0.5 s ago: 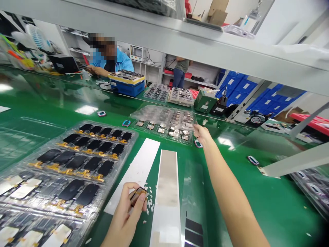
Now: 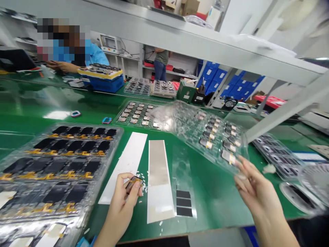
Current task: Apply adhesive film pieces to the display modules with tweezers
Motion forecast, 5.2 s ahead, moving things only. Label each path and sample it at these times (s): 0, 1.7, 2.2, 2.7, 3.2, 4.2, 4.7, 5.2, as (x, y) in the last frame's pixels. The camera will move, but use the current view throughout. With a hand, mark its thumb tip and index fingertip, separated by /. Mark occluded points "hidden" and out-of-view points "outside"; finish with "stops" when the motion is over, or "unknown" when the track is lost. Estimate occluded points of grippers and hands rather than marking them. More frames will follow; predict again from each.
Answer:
clear plastic tray partly filled with silver modules: (203, 132) (225, 177) (239, 188) (239, 191) (222, 182) stops
display module with orange flex cable: (134, 183) (140, 187) (140, 188) (139, 188) (144, 191) (149, 201) stops
black tweezers with tape wrap: hidden (205, 199) (203, 178) (205, 182) (198, 178) (181, 202) stops
left hand: (138, 181)/(134, 181) (144, 183)/(145, 184) (145, 185)/(141, 184) (149, 187)/(142, 184) (146, 189)/(147, 192) (152, 202)/(154, 202) (151, 198)/(154, 201) (151, 212)/(155, 198)
right hand: (243, 162)/(240, 160) (195, 192)/(190, 203) (209, 183)/(204, 171) (212, 188)/(207, 173) (198, 176)/(186, 182) (168, 205)/(168, 202) (168, 207)/(169, 205) (169, 205)/(172, 202)

